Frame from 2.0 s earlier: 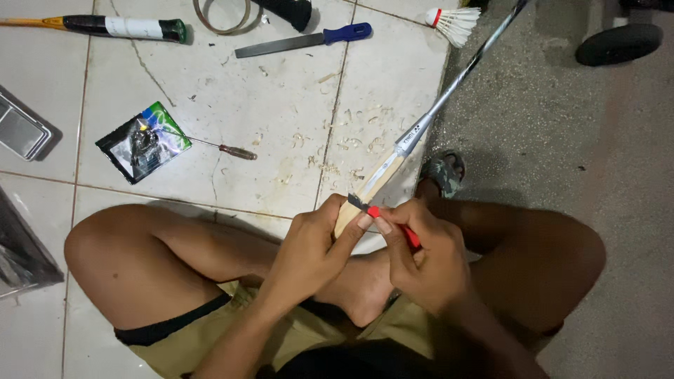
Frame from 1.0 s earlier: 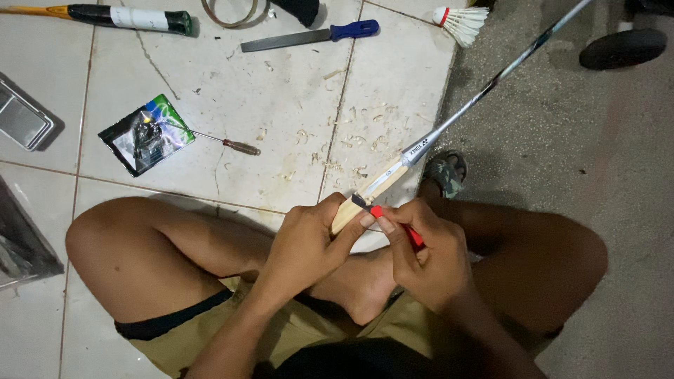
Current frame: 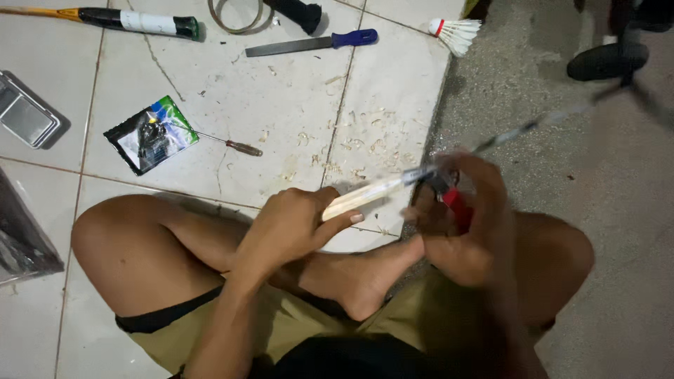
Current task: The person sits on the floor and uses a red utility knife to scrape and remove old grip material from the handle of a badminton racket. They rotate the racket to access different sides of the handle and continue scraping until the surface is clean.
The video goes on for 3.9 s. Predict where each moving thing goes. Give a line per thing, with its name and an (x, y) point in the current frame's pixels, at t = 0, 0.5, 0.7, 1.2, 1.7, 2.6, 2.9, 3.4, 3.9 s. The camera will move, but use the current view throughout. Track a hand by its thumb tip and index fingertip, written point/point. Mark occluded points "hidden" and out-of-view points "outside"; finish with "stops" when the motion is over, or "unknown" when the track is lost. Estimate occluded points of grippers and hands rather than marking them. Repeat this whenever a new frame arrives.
badminton racket with bare wooden handle and green cap: (398, 181) (413, 189) (401, 192) (345, 139) (457, 140) (370, 210) (371, 220) (356, 199) (351, 202)
red utility knife: (455, 205) (472, 222) (452, 232) (435, 250) (521, 72) (431, 267) (434, 222) (413, 225) (368, 224)
left hand: (357, 219)/(341, 198) (375, 192)/(347, 166) (383, 195)/(379, 180) (323, 121)/(325, 101) (381, 204)/(397, 173) (354, 236)/(361, 213) (349, 247)/(347, 256) (352, 216)/(364, 205) (353, 221)/(356, 214)
right hand: (410, 203)/(446, 165) (437, 207)/(454, 194) (420, 222)/(428, 206) (419, 251)/(416, 261) (483, 56)/(486, 66) (405, 251)/(402, 235) (403, 209)/(406, 192) (407, 222)/(418, 204) (374, 229)/(367, 232)

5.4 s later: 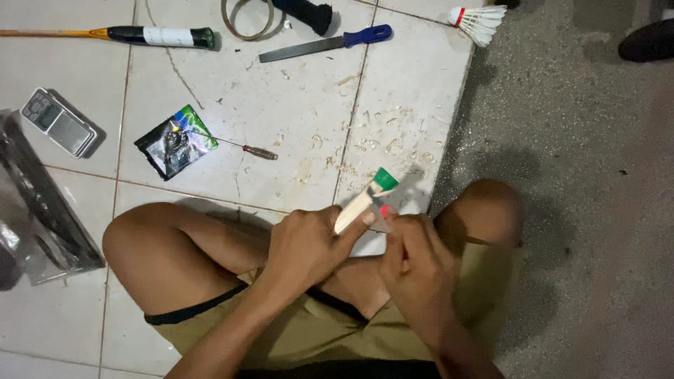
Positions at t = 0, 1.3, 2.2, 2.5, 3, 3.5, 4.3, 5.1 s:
red utility knife: (388, 216) (379, 220) (380, 218) (383, 229) (387, 225) stops
left hand: (369, 219)/(338, 233) (362, 218)/(342, 226) (365, 221)/(347, 222) (358, 219)/(357, 200) (356, 214)/(347, 223) (367, 220)/(349, 223) (377, 217)/(342, 225) (365, 221)/(340, 228)
right hand: (398, 226)/(386, 221) (397, 233)/(373, 218) (396, 230)/(380, 224) (391, 235)/(378, 218) (393, 231)/(378, 219) (402, 234)/(376, 218) (403, 228)/(384, 216) (393, 229)/(380, 212)

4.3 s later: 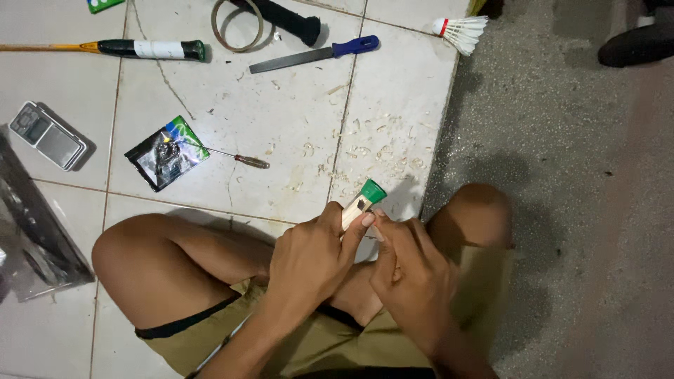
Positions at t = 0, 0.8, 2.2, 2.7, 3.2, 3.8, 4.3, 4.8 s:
badminton racket with bare wooden handle and green cap: (353, 212) (347, 210) (340, 206) (340, 210) (338, 208) (343, 213) (365, 231) (370, 241)
red utility knife: (377, 221) (377, 226) (367, 217) (366, 221) (363, 215) (372, 222) (395, 251) (406, 256)
left hand: (368, 222)/(333, 232) (356, 226)/(332, 235) (355, 212)/(323, 234) (355, 219)/(324, 237) (351, 219)/(321, 239) (353, 225)/(330, 243) (369, 240)/(349, 250) (381, 246)/(358, 260)
right hand: (393, 233)/(374, 221) (383, 234)/(371, 218) (381, 220)/(365, 218) (372, 221)/(363, 225) (377, 226)/(358, 220) (390, 240)/(366, 224) (398, 259)/(393, 242) (412, 265)/(403, 243)

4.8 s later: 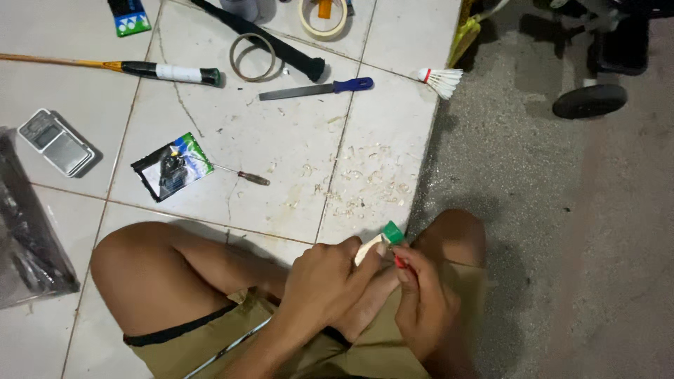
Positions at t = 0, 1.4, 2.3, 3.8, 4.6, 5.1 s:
badminton racket with bare wooden handle and green cap: (369, 248) (363, 237) (367, 241) (359, 229) (360, 236) (354, 228)
red utility knife: (400, 262) (419, 245) (391, 247) (399, 255) (386, 242) (415, 249)
left hand: (379, 252)/(356, 267) (373, 252)/(354, 241) (378, 254)/(350, 252) (377, 251)/(344, 251) (372, 248)/(340, 254) (364, 240)/(339, 248)
right hand: (405, 270)/(398, 250) (423, 238)/(424, 242) (397, 251)/(393, 242) (393, 257)/(389, 248) (400, 254)/(381, 245) (412, 249)/(411, 234)

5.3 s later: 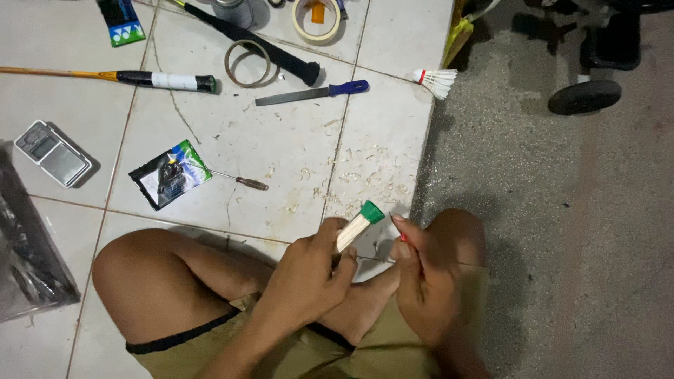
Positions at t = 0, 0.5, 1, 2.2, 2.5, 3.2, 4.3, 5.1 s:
badminton racket with bare wooden handle and green cap: (352, 231) (344, 239) (349, 242) (357, 247) (351, 245) (345, 238) (348, 241) (349, 244)
red utility knife: (404, 240) (374, 239) (366, 240) (369, 250) (382, 245) (353, 260) (366, 268) (380, 274)
left hand: (350, 253)/(345, 225) (355, 252)/(355, 237) (358, 258)/(335, 257) (365, 268)/(348, 253) (361, 257)/(339, 263) (344, 261)/(340, 255) (347, 258)/(348, 252) (354, 259)/(339, 253)
right hand: (407, 248)/(400, 222) (380, 245)/(365, 252) (373, 249)/(378, 266) (377, 256)/(376, 262) (389, 257)/(372, 252) (359, 268)/(352, 264) (365, 267)/(355, 260) (373, 266)/(365, 259)

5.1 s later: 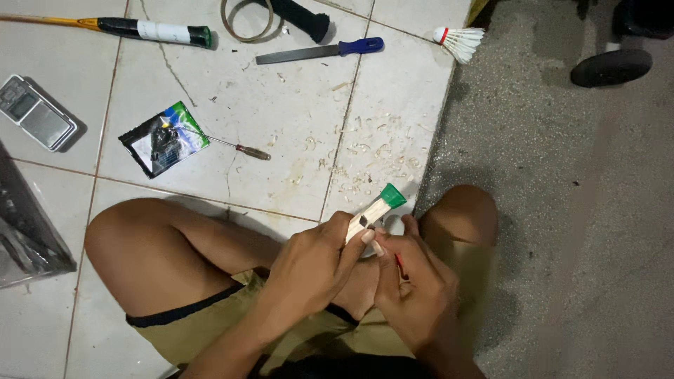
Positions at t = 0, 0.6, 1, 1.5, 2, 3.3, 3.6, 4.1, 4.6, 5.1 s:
badminton racket with bare wooden handle and green cap: (361, 222) (359, 219) (357, 223) (360, 221) (351, 224) (302, 133) (299, 142) (298, 148) (301, 151) (302, 155)
red utility knife: (396, 256) (405, 243) (402, 238) (403, 230) (457, 206) (490, 184) (486, 188) (475, 180) stops
left hand: (367, 239)/(349, 230) (372, 241)/(343, 236) (369, 244)/(348, 232) (366, 241)/(349, 234) (364, 233)/(328, 264) (267, 127)/(261, 118) (257, 138)/(264, 124) (257, 145)/(264, 130) (267, 151)/(269, 134) (270, 154)/(272, 138)
right hand: (388, 247)/(380, 239) (400, 243)/(398, 226) (395, 235)/(378, 216) (389, 220)/(380, 214) (426, 189)/(442, 200) (468, 163)/(455, 140) (460, 167)/(446, 155) (457, 162)/(443, 189) (471, 159)/(453, 163) (462, 154)/(450, 181)

